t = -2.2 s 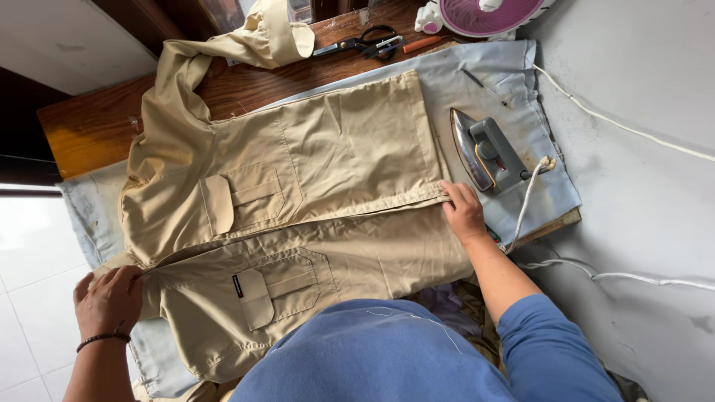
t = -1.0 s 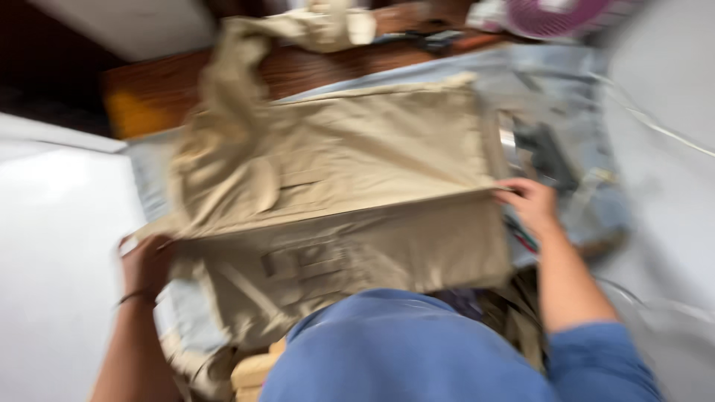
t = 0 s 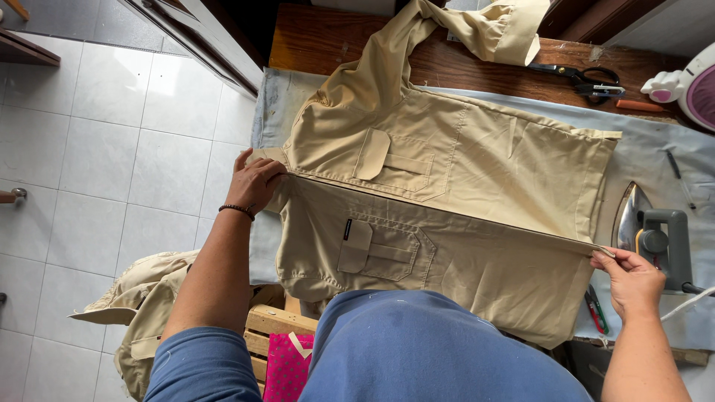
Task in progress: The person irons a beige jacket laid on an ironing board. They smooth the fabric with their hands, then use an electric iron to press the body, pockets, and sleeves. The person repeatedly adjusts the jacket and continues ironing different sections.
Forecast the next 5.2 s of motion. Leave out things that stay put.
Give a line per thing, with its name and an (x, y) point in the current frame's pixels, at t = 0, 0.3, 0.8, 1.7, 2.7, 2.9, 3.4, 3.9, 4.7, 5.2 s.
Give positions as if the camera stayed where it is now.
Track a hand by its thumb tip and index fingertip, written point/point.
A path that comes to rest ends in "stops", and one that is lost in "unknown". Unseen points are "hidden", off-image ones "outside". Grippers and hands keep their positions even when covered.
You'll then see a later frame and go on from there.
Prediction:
beige jacket with chest pockets: (430, 207) (419, 212) (425, 213) (426, 195) (420, 192) (420, 192) (421, 190) (422, 191) (427, 193) (429, 188)
grey electric iron: (654, 237) (654, 237) (654, 237) (654, 237) (654, 237) (654, 237) (641, 232) (635, 193) (531, 157) (518, 148)
left hand: (282, 174)/(282, 177) (314, 170)/(295, 184) (345, 88)/(330, 76) (332, 201)/(332, 186) (329, 199)/(332, 175) (343, 201)/(343, 178) (380, 225)/(387, 202) (391, 240)/(400, 211) (429, 239)/(435, 208) (436, 222)/(442, 199)
right hand: (597, 251)/(604, 248) (601, 256)/(583, 253) (576, 158)/(579, 146) (548, 275)/(544, 251) (548, 246)/(553, 234) (520, 227)/(534, 210) (648, 232)/(676, 234) (635, 187)/(660, 186) (517, 148)/(546, 147) (505, 147)/(533, 145)

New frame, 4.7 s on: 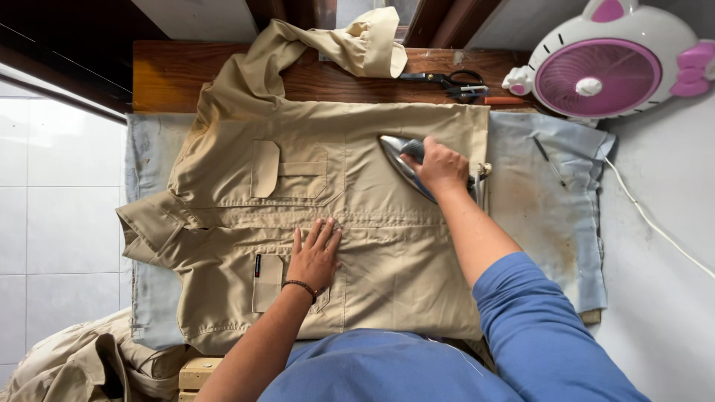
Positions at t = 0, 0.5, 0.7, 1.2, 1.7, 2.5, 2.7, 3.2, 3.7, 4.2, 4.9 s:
beige jacket with chest pockets: (330, 218) (331, 212) (328, 207) (331, 209) (324, 213) (326, 213) (325, 212) (311, 216) (319, 218) (318, 223) (302, 217)
grey electric iron: (418, 166) (402, 159) (382, 136) (413, 145) (425, 138) (405, 145) (369, 149) (332, 168) (326, 176) stops
left hand: (339, 264)/(340, 231) (343, 245)/(345, 220) (343, 243)/(344, 220) (364, 113)/(367, 112) (378, 108)/(380, 105) (336, 174)/(335, 155) (309, 209)/(307, 181) (280, 202)/(275, 186) (215, 133)/(191, 124) (201, 123)/(202, 122) (263, 204)/(262, 199)
right hand: (403, 160)/(429, 154) (390, 161)/(415, 155) (370, 140)/(391, 129) (402, 147)/(431, 144) (413, 138)/(439, 139) (394, 151)/(419, 145) (358, 155)/(382, 146) (323, 175)/(343, 163) (322, 185)/(341, 172) (319, 178)/(340, 169) (319, 185)/(340, 172)

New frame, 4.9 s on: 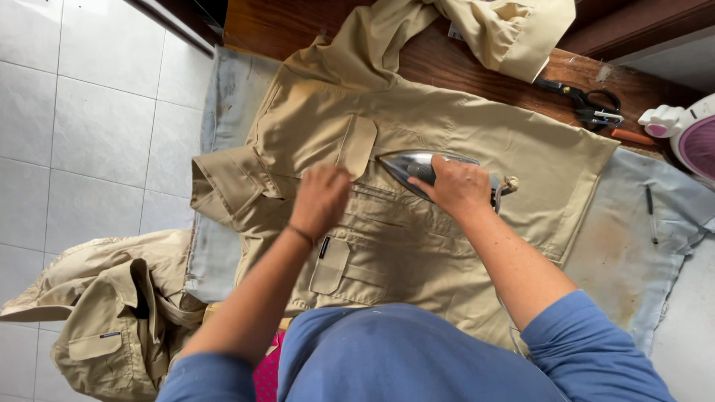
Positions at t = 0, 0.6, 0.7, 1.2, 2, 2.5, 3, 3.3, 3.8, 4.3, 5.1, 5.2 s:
beige jacket with chest pockets: (385, 212) (390, 224) (391, 224) (402, 224) (403, 220) (397, 215) (398, 216) (395, 217) (400, 218) stops
grey electric iron: (427, 174) (473, 230) (458, 228) (490, 242) (495, 217) (568, 203) (593, 193) (570, 212) (528, 237) (499, 208) (522, 154) (525, 148)
left hand: (347, 187)/(347, 181) (353, 254)/(351, 253) (352, 260)/(350, 258) (345, 267)/(345, 258) (367, 259)/(368, 229) stops
right hand: (414, 184)/(442, 177) (461, 239)/(491, 233) (444, 239)/(475, 230) (476, 245)/(508, 243) (489, 213)/(513, 215) (567, 190)/(593, 200) (593, 177)/(616, 186) (563, 205)/(585, 209) (514, 241)/(545, 238) (511, 209)/(517, 205) (528, 132)/(547, 140) (534, 124)/(553, 132)

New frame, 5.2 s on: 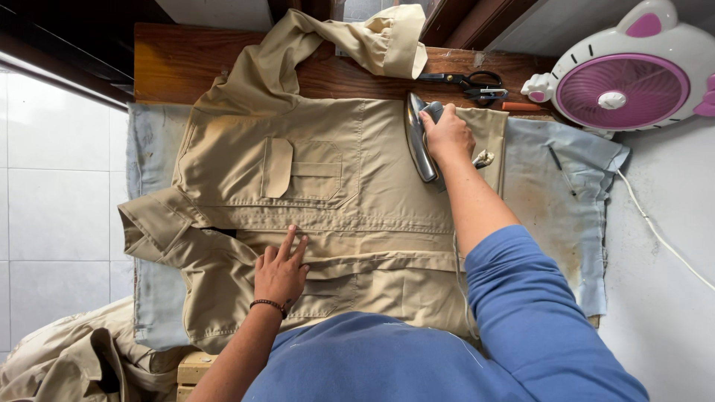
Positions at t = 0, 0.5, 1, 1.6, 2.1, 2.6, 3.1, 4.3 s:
beige jacket with chest pockets: (337, 221) (335, 225) (335, 224) (333, 223) (332, 223) (325, 219) (319, 212) (312, 224)
grey electric iron: (426, 135) (399, 153) (397, 139) (401, 140) (399, 162) (366, 218) (304, 223) (242, 232)
left hand: (306, 267)/(304, 239) (305, 270)/(304, 241) (307, 269)/(304, 239) (306, 268)/(305, 239) (306, 269)/(304, 240) (308, 268)/(306, 241) (254, 255)/(245, 253) (209, 259)/(188, 233)
right hand: (424, 112)/(445, 116) (386, 139)/(410, 139) (385, 134)/(409, 124) (394, 144)/(417, 123) (393, 151)/(418, 152) (362, 227)/(383, 212) (301, 233)/(314, 217) (232, 241)/(251, 221)

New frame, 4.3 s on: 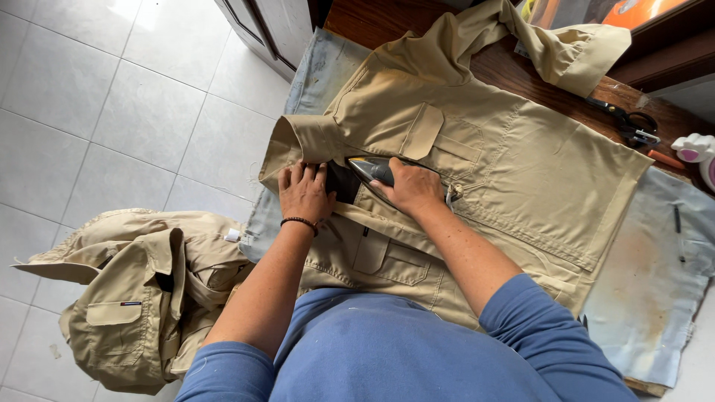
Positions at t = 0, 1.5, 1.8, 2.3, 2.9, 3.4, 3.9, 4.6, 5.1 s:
grey electric iron: (387, 179) (379, 178) (412, 199) (485, 225) (505, 223) (462, 151) (439, 141) (428, 141) (443, 134)
left hand: (332, 195)/(323, 164) (332, 191)/(325, 156) (331, 192)/(324, 156) (331, 191)/(325, 155) (332, 188)/(326, 155) (334, 186)/(328, 152) (320, 151)/(318, 143) (343, 104)/(334, 88) (392, 130)/(407, 107)
right hand: (376, 183)/(396, 172) (368, 184)/(390, 176) (403, 206)/(427, 198) (477, 228)/(508, 225) (493, 221)/(523, 222) (452, 145)/(475, 145) (429, 146)/(449, 138) (418, 143)/(439, 136) (436, 130)/(457, 127)

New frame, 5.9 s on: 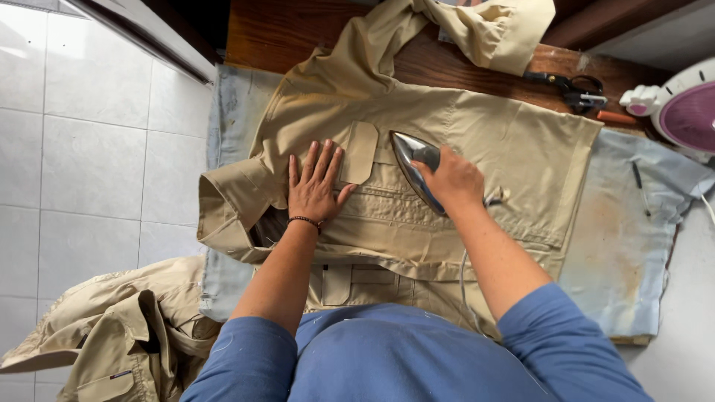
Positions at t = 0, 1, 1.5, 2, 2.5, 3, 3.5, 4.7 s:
grey electric iron: (423, 168) (436, 219) (402, 221) (452, 217) (505, 224) (514, 232) (516, 222) (506, 208)
left hand: (355, 186)/(340, 148) (348, 243)/(351, 220) (323, 238)/(322, 204) (322, 237)/(321, 203) (328, 235)/(322, 204) (378, 307)/(372, 290) (371, 296)/(358, 290) (379, 295)/(362, 284)
right hand: (416, 165)/(442, 166) (427, 229)/(452, 217) (385, 236)/(407, 222) (443, 221)/(469, 215) (495, 232)/(524, 218) (504, 243)/(524, 226) (506, 228)/(528, 215) (494, 211)/(518, 197)

